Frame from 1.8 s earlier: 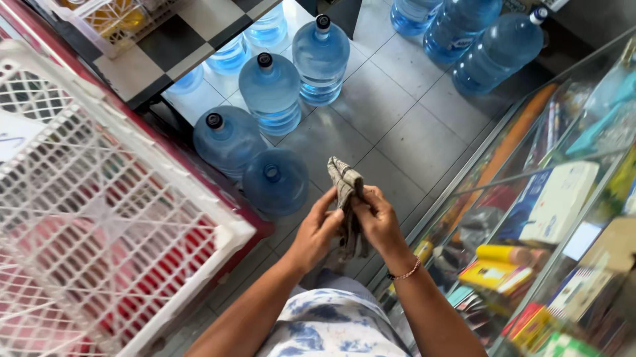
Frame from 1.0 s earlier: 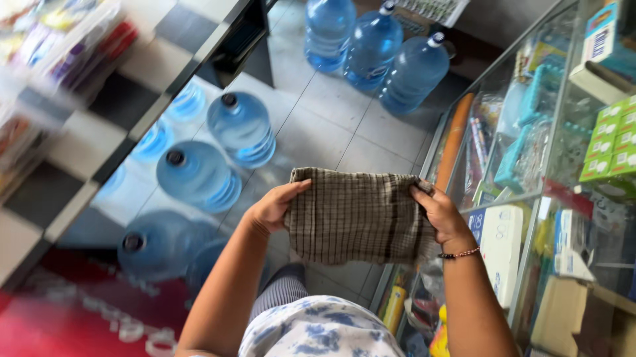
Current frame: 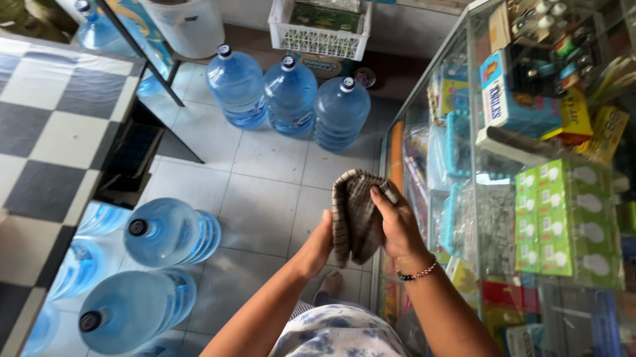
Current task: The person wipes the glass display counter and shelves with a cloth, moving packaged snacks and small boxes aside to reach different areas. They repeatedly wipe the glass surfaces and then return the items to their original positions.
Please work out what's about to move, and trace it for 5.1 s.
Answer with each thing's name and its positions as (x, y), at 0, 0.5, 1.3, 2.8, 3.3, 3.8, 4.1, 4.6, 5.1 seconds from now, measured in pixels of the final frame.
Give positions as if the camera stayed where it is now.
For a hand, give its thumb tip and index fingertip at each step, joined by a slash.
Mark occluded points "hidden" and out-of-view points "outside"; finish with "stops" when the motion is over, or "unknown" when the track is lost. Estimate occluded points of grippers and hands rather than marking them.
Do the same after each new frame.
brown plaid cloth: (358, 213) (340, 118) (358, 87) (587, 90) (467, 131) (436, 206) (406, 245) (481, 350) outside
left hand: (334, 214)/(355, 200) (318, 93)/(343, 98) (333, 52)/(356, 63) (350, 86)/(361, 94) (359, 93)/(367, 105) (373, 115)/(379, 131) (392, 151)/(394, 169) (449, 201)/(429, 219) (505, 259)/(502, 275)
right hand: (375, 190)/(365, 182) (377, 151)/(369, 128) (399, 80)/(416, 64) (523, 81)/(563, 58) (450, 132)/(454, 107) (419, 199)/(427, 177) (412, 247)/(420, 240) outside unknown

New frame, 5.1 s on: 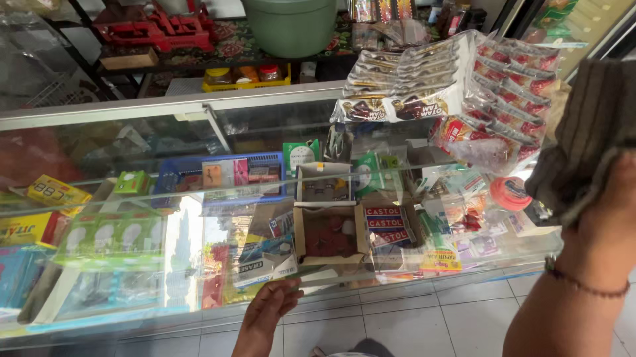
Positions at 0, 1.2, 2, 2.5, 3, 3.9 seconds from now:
brown plaid cloth: (588, 139) (490, 26) (540, 153) (400, 144) (395, 186) (368, 159)
clear bag of white and gold snack packets: (402, 84) (408, 73) (366, 164) (347, 217) (338, 231) (330, 241)
left hand: (277, 290)/(292, 284) (396, 115)/(392, 116) (347, 179)/(350, 154) (346, 231)/(336, 198) (343, 246)/(326, 204) (323, 234)/(317, 203)
right hand: (626, 164)/(610, 144) (479, 54)/(510, 6) (486, 202)/(510, 165) (379, 200)/(389, 140) (373, 211)/(383, 171) (377, 188)/(370, 151)

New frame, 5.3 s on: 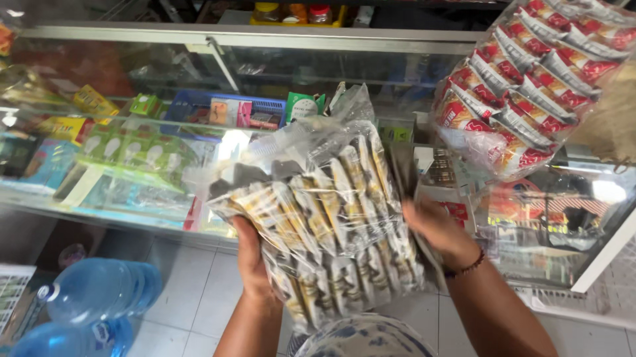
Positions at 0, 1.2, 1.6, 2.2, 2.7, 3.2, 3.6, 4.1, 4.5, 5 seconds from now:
brown plaid cloth: (409, 198) (446, 219) (500, 295) outside outside (542, 238) (576, 228) outside outside outside
clear bag of white and gold snack packets: (318, 218) (391, 257) (493, 226) outside outside (622, 168) (608, 178) stops
clear bag of red and white snack packets: (532, 84) (532, 84) (532, 84) (532, 84) (532, 84) (532, 84) (532, 84) (532, 84) (468, 53) (496, 46)
left hand: (239, 221)/(281, 190) (356, 298)/(366, 260) (381, 261)/(421, 246) outside outside (582, 310)/(572, 304) (618, 277)/(610, 277) (454, 162)/(444, 143) (405, 121)/(388, 104) (464, 64)/(431, 60)
right hand: (407, 199)/(392, 191) (424, 244)/(431, 198) (459, 341)/(479, 286) outside outside/(620, 227) (525, 218)/(544, 234) (551, 210)/(568, 210) outside outside (543, 17)/outside

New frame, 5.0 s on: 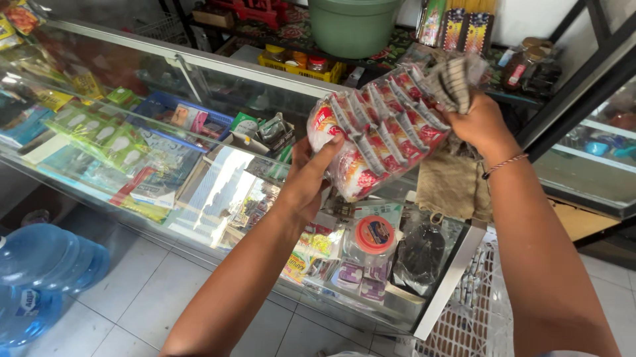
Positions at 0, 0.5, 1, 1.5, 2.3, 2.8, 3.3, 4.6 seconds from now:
brown plaid cloth: (453, 89) (317, 221) (302, 244) (337, 179) (451, 79) (372, 124) (352, 127) (343, 105)
clear bag of red and white snack packets: (390, 129) (338, 166) (328, 179) (325, 191) (374, 127) (321, 169) (319, 180) (331, 192)
left hand: (337, 143)/(326, 132) (308, 253)/(294, 204) (305, 274)/(284, 220) (293, 253)/(273, 220) (314, 235)/(310, 198) (295, 238)/(261, 206) (295, 233)/(284, 210) (319, 247)/(294, 220)
right hand: (444, 109)/(448, 89) (317, 266)/(294, 226) (300, 288)/(275, 249) (311, 216)/(303, 183) (468, 46)/(442, 53) (360, 149)/(359, 128) (334, 153)/(351, 136) (305, 120)/(327, 128)

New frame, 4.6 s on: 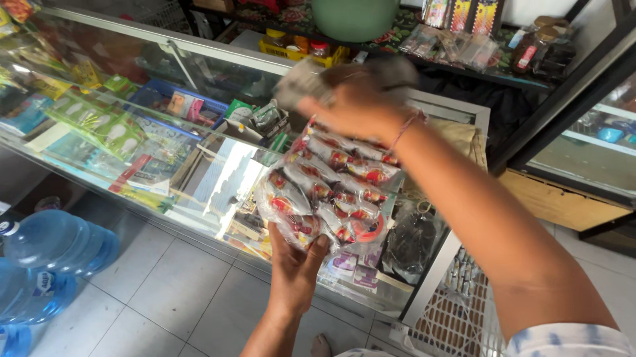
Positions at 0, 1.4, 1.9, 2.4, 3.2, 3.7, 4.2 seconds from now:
brown plaid cloth: (343, 81) (353, 127) stops
clear bag of red and white snack packets: (333, 178) (274, 152) (584, 292) (528, 308) (480, 280) (483, 282) (482, 273)
left hand: (322, 238)/(295, 211) (276, 265)/(287, 219) outside outside/(448, 325) outside/(453, 356) outside/(451, 349) outside/(451, 344)
right hand: (300, 103)/(325, 110) (457, 171)/(449, 114) outside (565, 335)/(564, 314) (501, 292)/(504, 276) (504, 303)/(508, 306) (497, 301)/(484, 307)

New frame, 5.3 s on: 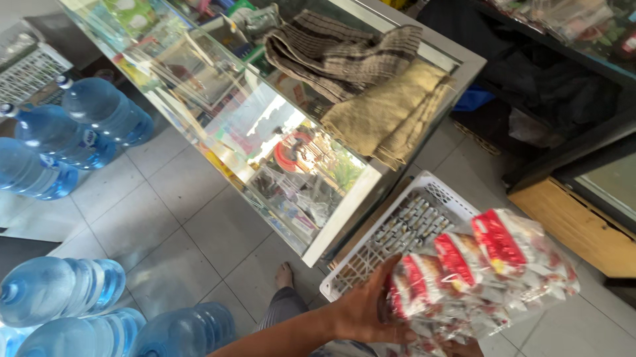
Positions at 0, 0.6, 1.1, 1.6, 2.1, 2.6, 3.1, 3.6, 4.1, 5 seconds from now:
clear bag of white and gold snack packets: (409, 230) (409, 230) (452, 220) (450, 223) (513, 196) (410, 125) (344, 39) outside outside outside
clear bag of red and white snack packets: (479, 283) (417, 290) (284, 204) (253, 184) (219, 167) (138, 155) (149, 127) (94, 87) (91, 35) (114, 36)
left hand: (403, 337)/(389, 257) (347, 302)/(339, 248) (254, 252)/(244, 227) (223, 240)/(219, 227) (198, 225)/(197, 201) (131, 208)/(130, 199) (129, 179)/(127, 170) (110, 143)/(107, 133) (77, 90)/(88, 80) (87, 83)/(88, 65)
right hand: (446, 319)/(446, 295) (446, 277)/(442, 262) (446, 232)/(444, 244) (454, 258)/(454, 240) (454, 224)/(459, 206) (393, 142)/(396, 130) (355, 59)/(358, 54) outside outside outside

